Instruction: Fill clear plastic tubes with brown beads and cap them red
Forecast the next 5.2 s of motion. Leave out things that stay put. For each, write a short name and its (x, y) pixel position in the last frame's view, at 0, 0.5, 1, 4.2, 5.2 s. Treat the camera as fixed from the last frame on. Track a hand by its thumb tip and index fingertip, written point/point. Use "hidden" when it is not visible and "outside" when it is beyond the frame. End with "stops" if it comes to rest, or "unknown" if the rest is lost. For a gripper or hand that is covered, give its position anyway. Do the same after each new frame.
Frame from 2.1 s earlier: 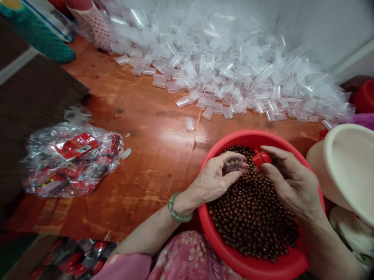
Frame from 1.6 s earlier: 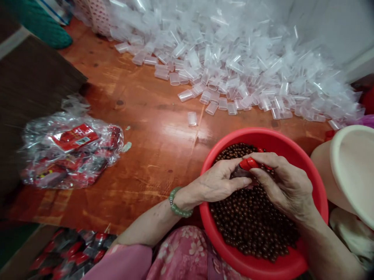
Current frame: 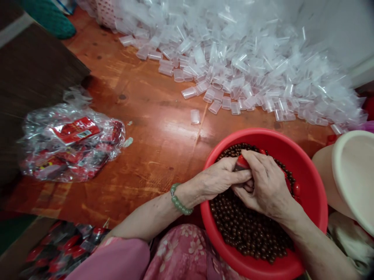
bunch of empty clear tubes: hidden hidden hidden (248, 86) (269, 156)
left hand: (268, 176)/(255, 183) (247, 148)/(251, 171) (243, 154)/(245, 170) (235, 99)/(246, 80) (255, 162)/(262, 154)
right hand: (234, 179)/(241, 152) (236, 177)/(245, 153) (237, 179)/(241, 158) (238, 104)/(241, 75) (264, 166)/(275, 131)

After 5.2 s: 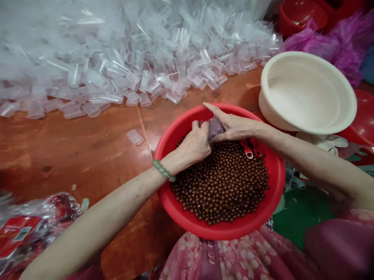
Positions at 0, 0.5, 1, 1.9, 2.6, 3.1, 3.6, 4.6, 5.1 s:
bunch of empty clear tubes: (215, 129) (243, 139) (215, 132) (211, 140) stops
empty clear plastic tube: (136, 137) (136, 137) (136, 137) (168, 134) hidden hidden hidden hidden hidden
left hand: (205, 143)/(209, 131) (223, 144)/(235, 130) (198, 119)/(200, 106) (168, 139)/(165, 129) (188, 122)/(185, 115) (157, 154)/(157, 143) (210, 198)/(203, 156) (200, 183)/(195, 147) (196, 191)/(203, 173)
right hand: (214, 141)/(205, 105) (239, 145)/(231, 122) (202, 141)/(193, 121) (218, 163)/(217, 168) (220, 166)/(215, 171) (202, 185)/(188, 178) (207, 189)/(190, 182) (203, 192)/(173, 163) (209, 161)/(198, 142)

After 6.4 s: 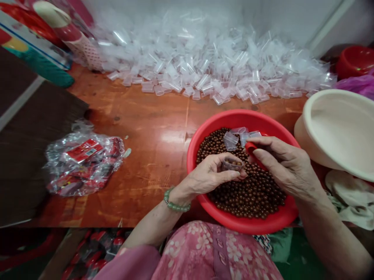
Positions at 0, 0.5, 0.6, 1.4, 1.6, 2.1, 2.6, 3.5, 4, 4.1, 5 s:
clear plastic tube with brown beads: (233, 165) (225, 157) (225, 158) (219, 162) (218, 161) (221, 157) (222, 162) (215, 169) (223, 180) (225, 181) hidden
red plastic cap: (251, 149) (241, 147) (240, 147) (220, 154) (219, 153) (229, 153) (225, 152) (213, 161) (224, 163) (227, 164) hidden
left hand: (245, 175)/(243, 167) (239, 167)/(239, 161) (238, 166)/(239, 160) (234, 164)/(237, 164) (230, 155)/(230, 166) (226, 150)/(231, 161) (231, 164)/(235, 164) (227, 162)/(233, 154) (219, 152)/(239, 168) (220, 154)/(235, 169) (137, 226)/(146, 212)
right hand: (253, 153)/(244, 143) (242, 153)/(239, 143) (242, 152)/(238, 142) (227, 168)/(217, 153) (225, 169)/(217, 153) (241, 155)/(243, 143) (216, 177)/(221, 143) (213, 181)/(210, 153) (218, 188)/(217, 157) (219, 187)/(218, 158) (238, 131)/(236, 129)

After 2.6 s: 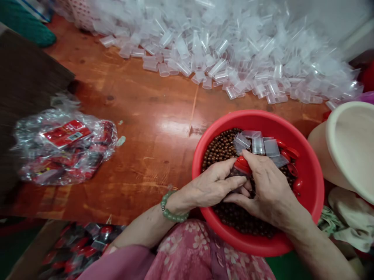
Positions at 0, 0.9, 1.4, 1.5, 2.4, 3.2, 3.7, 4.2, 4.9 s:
clear plastic tube with brown beads: (238, 176) (229, 183) (241, 202) (244, 204) hidden hidden hidden hidden hidden
red plastic cap: (243, 164) (228, 173) (245, 181) (248, 183) hidden hidden hidden hidden hidden
clear plastic tube with brown beads: hidden hidden hidden hidden hidden hidden (226, 164) (233, 165) (219, 146)
left hand: (252, 181)/(253, 180) (249, 181)/(252, 167) (241, 167)/(261, 189) (241, 169)/(255, 189) (129, 234)/(140, 217) (204, 165)/(220, 145) (211, 176)/(222, 142) (229, 174)/(232, 139) (233, 160)/(227, 140)
right hand: (227, 191)/(241, 153) (224, 195)/(226, 163) (232, 207)/(241, 177) (233, 207)/(243, 178) (252, 135)/(250, 131) (231, 167)/(227, 169) (225, 169)/(221, 165) (234, 172)/(230, 166) (264, 181)/(270, 180)

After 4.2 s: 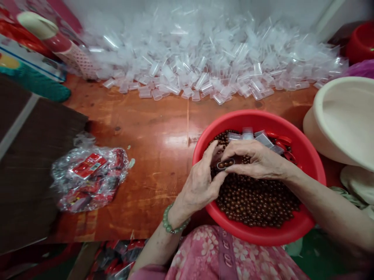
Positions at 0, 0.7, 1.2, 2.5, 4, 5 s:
clear plastic tube with brown beads: (225, 163) (208, 149) (221, 150) (232, 168) (238, 169) (234, 171)
red plastic cap: hidden hidden hidden (263, 180) (244, 180) (243, 161)
left hand: (224, 172)/(220, 141) (222, 159)/(215, 143) (225, 154)/(227, 146) (253, 177)/(243, 168) (233, 174)/(242, 172) (244, 179)/(239, 181)
right hand: (226, 170)/(221, 165) (264, 173)/(270, 171) unknown

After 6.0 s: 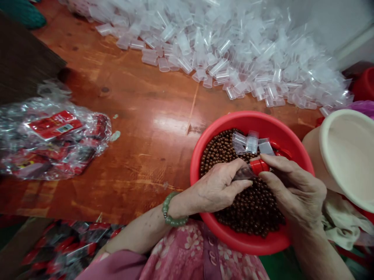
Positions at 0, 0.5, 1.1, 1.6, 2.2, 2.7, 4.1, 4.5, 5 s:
clear plastic tube with brown beads: (244, 173) (241, 175) (243, 170) (249, 176) (250, 176) (258, 190) (267, 191) (271, 186) (268, 186)
red plastic cap: (259, 166) (250, 167) (250, 160) (256, 167) (256, 159) (265, 170) (276, 172) (278, 167) (274, 168)
left hand: (252, 183)/(251, 182) (248, 183)/(247, 182) (254, 175)/(249, 181) (264, 183)/(267, 181) (253, 159)/(259, 187) (269, 169)/(273, 201) (278, 167)/(282, 192) (282, 168)/(285, 171) (296, 187)/(280, 173)
right hand: (261, 173)/(264, 155) (255, 177)/(254, 158) (233, 183)/(252, 146) (242, 181)/(255, 151) (231, 176)/(254, 148) (238, 187)/(261, 160) (254, 188)/(274, 158) (248, 198)/(283, 154) (243, 202)/(273, 155)

